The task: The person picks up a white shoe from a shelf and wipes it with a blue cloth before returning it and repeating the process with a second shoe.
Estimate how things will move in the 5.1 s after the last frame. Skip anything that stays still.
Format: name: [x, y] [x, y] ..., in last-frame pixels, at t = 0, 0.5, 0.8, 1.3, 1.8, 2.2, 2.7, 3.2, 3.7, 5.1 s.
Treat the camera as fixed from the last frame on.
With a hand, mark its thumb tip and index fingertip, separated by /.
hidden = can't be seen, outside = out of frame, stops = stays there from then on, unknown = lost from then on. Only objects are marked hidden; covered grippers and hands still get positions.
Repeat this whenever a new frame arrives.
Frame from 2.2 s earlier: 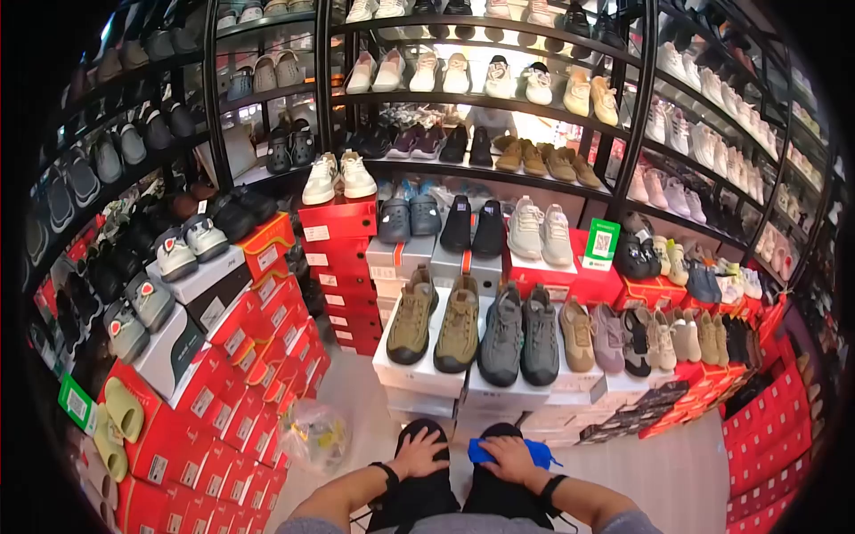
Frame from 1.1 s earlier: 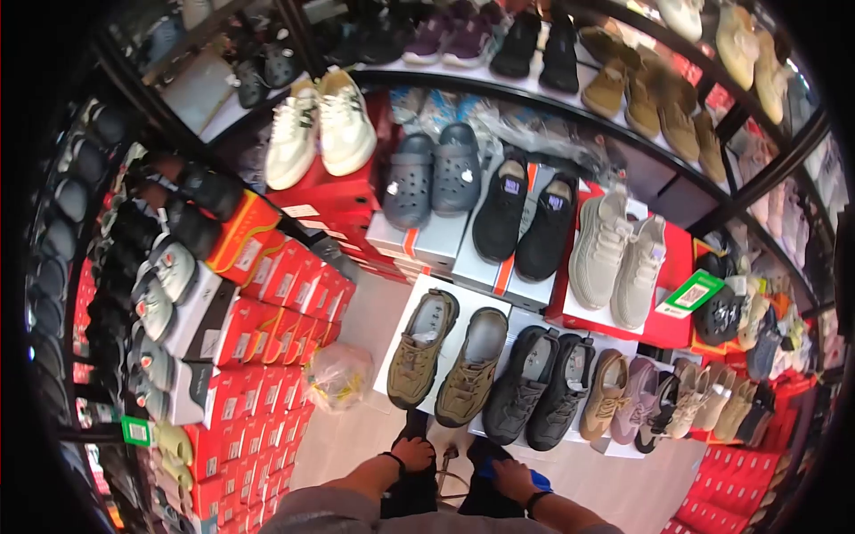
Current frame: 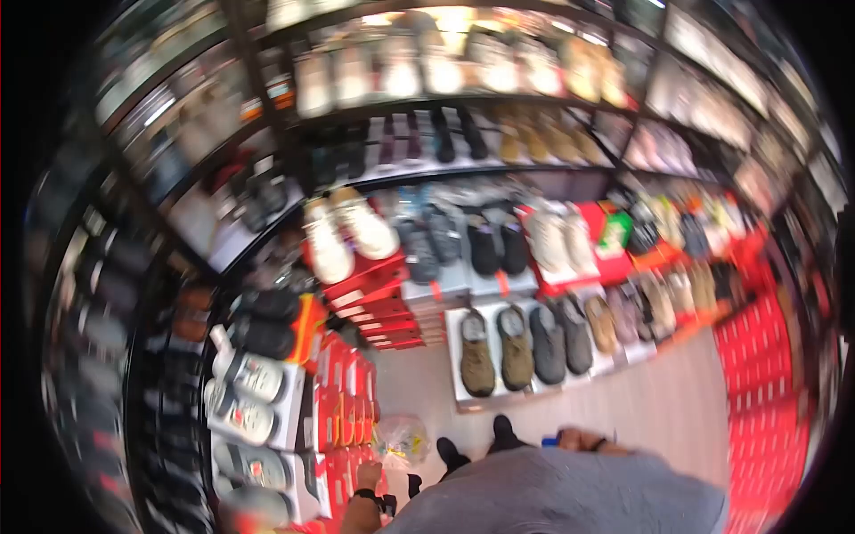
blue cloth: [549, 442] [555, 431] [587, 431] [569, 429] [532, 436] [583, 409] [591, 401] [575, 389] [584, 394] hidden
left hand: [378, 463]/[377, 464] [409, 430]/[403, 432] [435, 400]/[432, 404] [417, 394]/[414, 393] [381, 425]/[378, 423] [380, 383]/[378, 382] [382, 414]/[377, 411] [392, 419]/[386, 415] [399, 409]/[387, 413] [407, 429]/[403, 430]
right hand: [555, 452]/[559, 444] [553, 438]/[555, 433] [583, 434]/[587, 431] [563, 430]/[568, 428] [531, 447]/[536, 442] [575, 413]/[585, 413] [585, 406]/[597, 406] [568, 393]/[580, 387] [579, 402]/[590, 399] [553, 430]/[558, 420]

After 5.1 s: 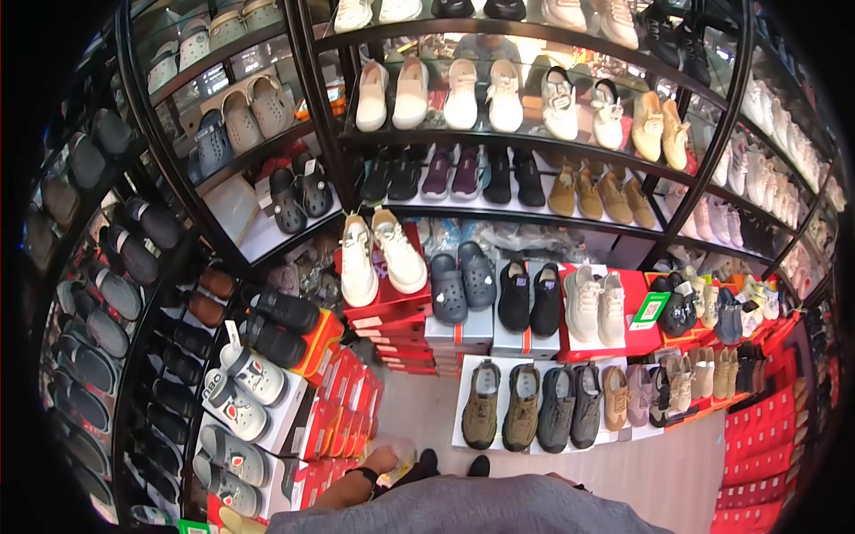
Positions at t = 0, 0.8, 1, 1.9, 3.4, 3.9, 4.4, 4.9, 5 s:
blue cloth: hidden [443, 417] [421, 381] [464, 370] [369, 148] [378, 144] [420, 171] [362, 149] [361, 151]
white slip-on shoe: [371, 96] [371, 96] [371, 96] [371, 96] [374, 105] [361, 97] [362, 151] [360, 153] [351, 154]
left hand: [395, 460]/[392, 459] [379, 431]/[380, 433] [399, 380]/[405, 382] [471, 363]/[467, 346] [383, 91]/[379, 85] [363, 86]/[364, 88] [388, 144]/[392, 156] [395, 163]/[401, 154] [391, 166]/[396, 157]
right hand: [538, 494]/[546, 485] [424, 404]/[435, 399] [402, 360]/[412, 351] [473, 344]/[463, 345] [380, 121]/[371, 130] [389, 120]/[376, 127] [416, 158]/[420, 157] [342, 163]/[322, 147] [356, 161]/[339, 144]

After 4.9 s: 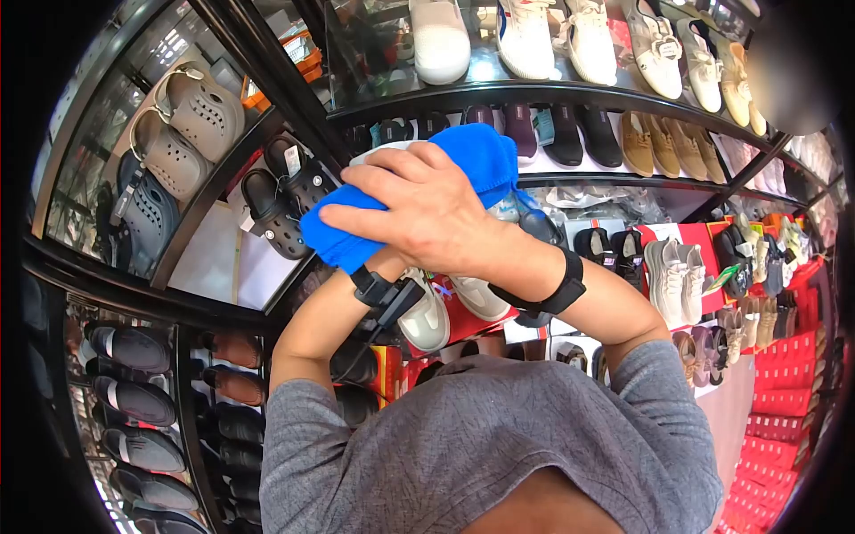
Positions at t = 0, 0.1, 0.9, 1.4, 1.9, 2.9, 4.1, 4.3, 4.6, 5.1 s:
blue cloth: [425, 187] [420, 186] [421, 211] [464, 111] [430, 214] [457, 285] [506, 208] [453, 187] [397, 145] [386, 128]
white slip-on shoe: [387, 154] [369, 157] [421, 149] [421, 159] [377, 126] [384, 122] [385, 112] [369, 78] [355, 53] [358, 42]
left hand: [471, 174]/[471, 149] [461, 177]/[460, 153] [338, 142]/[424, 134] [356, 130]/[429, 111] [298, 138]/[354, 96] [324, 124]/[356, 94] [410, 107]/[407, 104] [394, 77]/[386, 67] [366, 44]/[362, 30] [370, 34]/[369, 21]
right hand: [385, 220]/[333, 209] [411, 203]/[366, 185] [439, 221]/[409, 194] [480, 129]/[458, 85] [462, 226]/[432, 194] [428, 226]/[410, 238] [505, 168]/[478, 154] [447, 141]/[426, 138] [394, 92]/[372, 106] [384, 81]/[367, 93]

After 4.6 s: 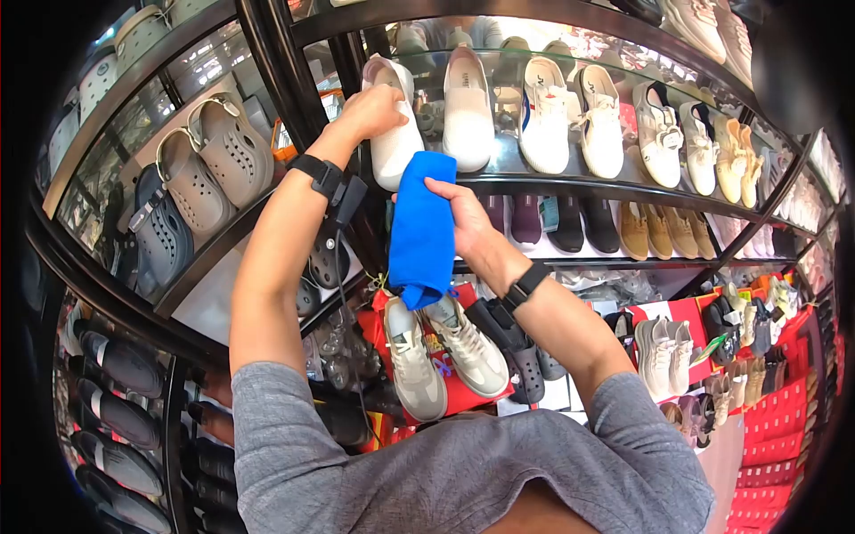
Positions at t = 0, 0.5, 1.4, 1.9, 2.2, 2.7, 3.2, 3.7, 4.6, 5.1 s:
blue cloth: [422, 230] [411, 209] [476, 210] [520, 290] [534, 298] [482, 275] [545, 248] [541, 263] [463, 361] [497, 353]
white slip-on shoe: [393, 131] [394, 116] [427, 123] stops
white slip-on shoe: [468, 109] [468, 109] [482, 108] [512, 167] [470, 222] [488, 237] [485, 276] [505, 259] [464, 209] [479, 214]
left hand: [403, 123]/[400, 106] [405, 111]/[405, 96] [489, 95]/[482, 88] [515, 198]/[507, 192] [511, 262]/[509, 257] [492, 285]/[498, 275] [494, 235]/[526, 233] [460, 234]/[499, 227] [399, 200]/[434, 179] [416, 210]/[449, 193]
right hand: [427, 178]/[403, 187] [415, 162]/[397, 170] [498, 166]/[472, 166] [542, 253]/[523, 251] [546, 268]/[546, 255] [469, 285]/[449, 254] [547, 264]/[559, 229] [545, 284]/[554, 251] [451, 336]/[441, 322] [489, 304]/[468, 315]

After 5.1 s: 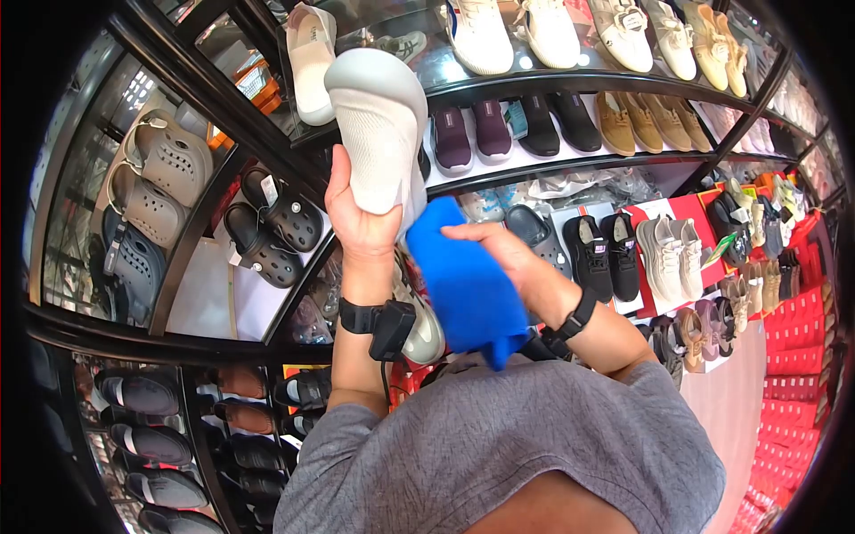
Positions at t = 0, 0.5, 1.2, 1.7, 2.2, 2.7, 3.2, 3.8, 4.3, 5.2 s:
blue cloth: [466, 282] [505, 276] [526, 208] [435, 132] [427, 101] [509, 101] [512, 88] [550, 112] [555, 184] [535, 151]
white slip-on shoe: [381, 133] [496, 220] [405, 102] [372, 30] [379, 26] [392, 36] stops
white sneaker with blue stripes: [478, 35] [478, 35] [478, 35] [478, 35] [478, 35] [478, 35] [475, 16] [467, 12] [476, 134] [455, 169]
left hand: [335, 150]/[365, 122] [448, 177]/[488, 174] [439, 103]/[435, 96] [401, 35]/[385, 15] [401, 24]/[392, 9] outside [499, 12]/outside [485, 40]/outside [489, 173]/[465, 125] [483, 196]/[448, 163]
right hand: [445, 229]/[426, 246] [527, 190]/[507, 171] [531, 169]/[502, 151] [440, 85]/[420, 89] [430, 58]/[420, 62] [520, 61]/[512, 56] [522, 44]/[509, 46] [562, 75]/[560, 66] [568, 146]/[571, 136] [548, 180]/[549, 139]

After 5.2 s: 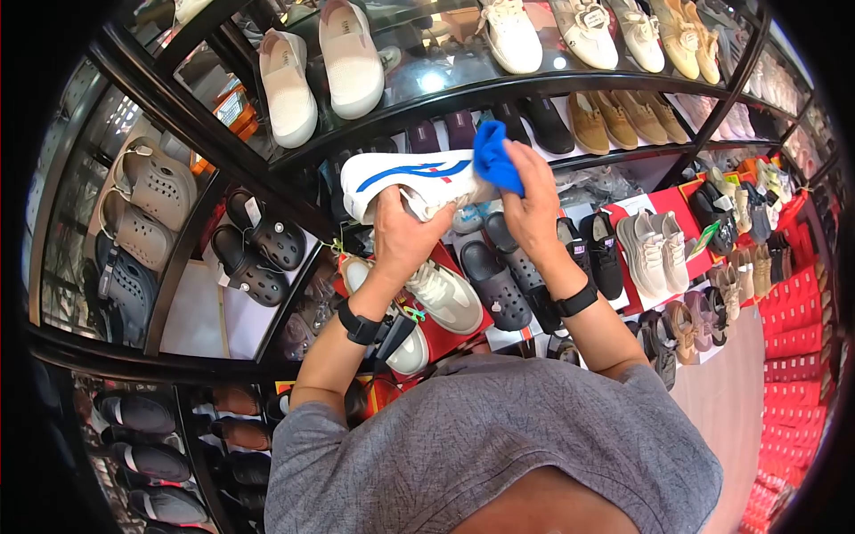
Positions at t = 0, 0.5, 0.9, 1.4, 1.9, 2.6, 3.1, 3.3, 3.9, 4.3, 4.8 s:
blue cloth: [496, 158] [477, 180] [466, 221] [460, 191] [472, 278] [523, 220] [557, 233] [567, 242] [477, 139] [460, 111] [495, 116]
white sneaker with blue stripes: [421, 182] [448, 175] [435, 155] [445, 150] [388, 138] [450, 221] [478, 210] [465, 164] [434, 42] [425, 28] [432, 34]
left hand: [448, 206]/[412, 177] [425, 177]/[427, 174] [381, 175]/[408, 162] [401, 184]/[426, 174] [348, 165]/[375, 142] [390, 197]/[432, 171] [438, 188]/[443, 173] [436, 149]/[431, 136] [438, 21]/[429, 5] [439, 7]/outside [459, 10]/outside
right hand: [512, 185]/[507, 145] [485, 201]/[468, 161] [477, 226]/[465, 186] [475, 209]/[456, 174] [468, 259]/[457, 239] [516, 192]/[502, 182] [559, 216]/[536, 190] [584, 219]/[554, 197] [495, 96]/[481, 93] [474, 70]/[467, 67] [502, 83]/[497, 76]

